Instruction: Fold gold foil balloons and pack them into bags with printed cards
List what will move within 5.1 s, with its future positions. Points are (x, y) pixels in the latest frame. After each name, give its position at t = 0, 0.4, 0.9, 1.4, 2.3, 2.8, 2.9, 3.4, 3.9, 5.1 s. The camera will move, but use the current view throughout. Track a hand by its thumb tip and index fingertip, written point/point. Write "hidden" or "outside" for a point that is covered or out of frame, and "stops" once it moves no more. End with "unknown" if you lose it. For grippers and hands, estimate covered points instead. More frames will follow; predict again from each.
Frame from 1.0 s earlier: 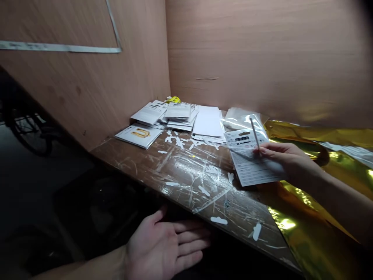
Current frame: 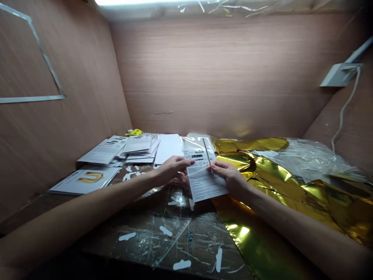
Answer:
clear bag with printed card: (203, 173) (184, 159) (182, 157) (180, 153) (179, 151) (177, 152) (177, 152) (183, 156) (180, 155) (178, 156)
thin white straw: (207, 153) (208, 151) (210, 144) (198, 169) (189, 170) (193, 160) (194, 161) (197, 161) (196, 159) (209, 153)
left hand: (196, 161)/(193, 168) (181, 158)/(181, 157) (177, 154)/(178, 154) (176, 154)/(178, 152) (191, 168)/(191, 164) (193, 168)/(193, 170) (193, 169)/(193, 169) (195, 173)/(195, 172) (183, 158)/(184, 156) (173, 153)/(174, 152)
right hand: (210, 165)/(208, 170) (215, 160)/(213, 163) (220, 155)/(215, 151) (211, 165)/(208, 167) (201, 169)/(198, 170) (204, 164)/(201, 165) (204, 164)/(201, 164) (204, 165)/(203, 167) (205, 164)/(204, 166) (222, 154)/(220, 155)

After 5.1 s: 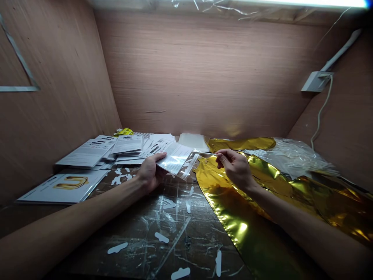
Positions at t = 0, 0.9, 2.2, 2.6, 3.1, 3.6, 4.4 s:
clear bag with printed card: (173, 157) (176, 159) (182, 168) (186, 162) (187, 163) (188, 163) (183, 158)
left hand: (168, 154)/(169, 153) (169, 155)/(171, 154) (179, 161)/(187, 162) (185, 170)/(192, 166) (193, 180)/(191, 185) (192, 181)/(191, 182) (183, 172)/(187, 170)
right hand: (218, 154)/(216, 156) (220, 153)/(218, 155) (207, 175)/(196, 166) (209, 175)/(198, 169) (192, 188)/(188, 189) (190, 190)/(190, 193) (240, 141)/(242, 138)

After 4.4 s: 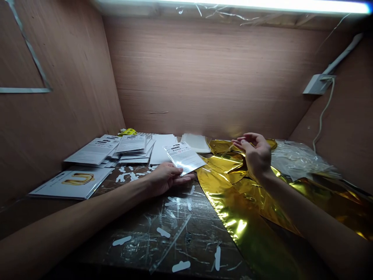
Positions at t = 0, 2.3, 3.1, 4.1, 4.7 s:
clear bag with printed card: (184, 158) (189, 177) (180, 167) (71, 184) (71, 179)
left hand: (184, 171)/(188, 169) (172, 185)/(190, 180) (179, 173)/(195, 165) (67, 179)/(73, 174) (92, 152)/(92, 154)
right hand: (240, 142)/(242, 139) (207, 178)/(211, 186) (200, 196)/(195, 183) (210, 178)/(201, 173) (209, 187)/(202, 181)

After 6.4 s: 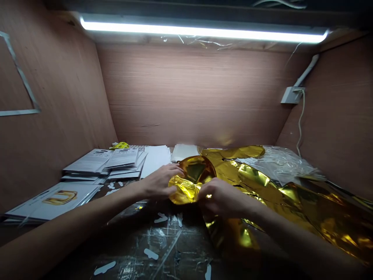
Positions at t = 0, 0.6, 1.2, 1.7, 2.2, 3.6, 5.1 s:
gold foil balloon: (195, 185) (198, 176) (204, 211) (207, 210) (211, 203) (193, 186) (191, 186)
left hand: (172, 186)/(184, 177) (175, 170)/(179, 165) (186, 205)/(193, 205) (177, 198)/(186, 199) (172, 202)/(180, 199) (172, 175)/(173, 173) (158, 154)/(160, 151)

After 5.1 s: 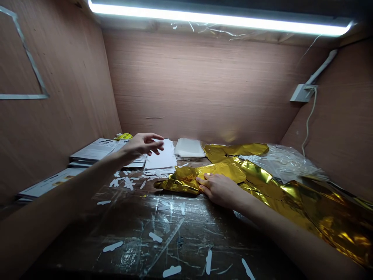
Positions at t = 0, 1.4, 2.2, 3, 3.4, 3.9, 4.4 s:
left hand: (164, 146)/(165, 143) (173, 190)/(181, 171) (186, 195)/(198, 183) (190, 217)/(199, 190) (181, 222)/(193, 190) (157, 198)/(170, 176) (183, 184)/(184, 176)

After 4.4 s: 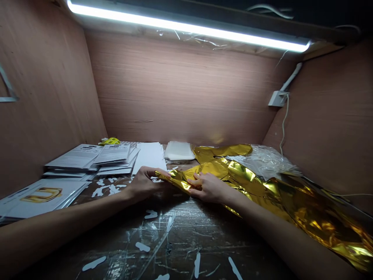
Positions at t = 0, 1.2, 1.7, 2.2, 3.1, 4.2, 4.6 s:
gold foil balloon: (185, 178) (192, 185) (188, 192) (187, 190) (194, 176) (185, 196) (185, 194)
left hand: (172, 187)/(174, 180) (173, 208)/(176, 215) (173, 206)/(177, 210) (173, 204)/(176, 207) (173, 210)/(176, 212) (168, 205)/(170, 210) (165, 209)/(173, 207)
right hand: (189, 191)/(187, 183) (207, 161)/(211, 160) (203, 170)/(210, 168) (201, 174)/(206, 173) (203, 175)/(203, 170) (205, 188)/(195, 190) (211, 191)/(196, 182)

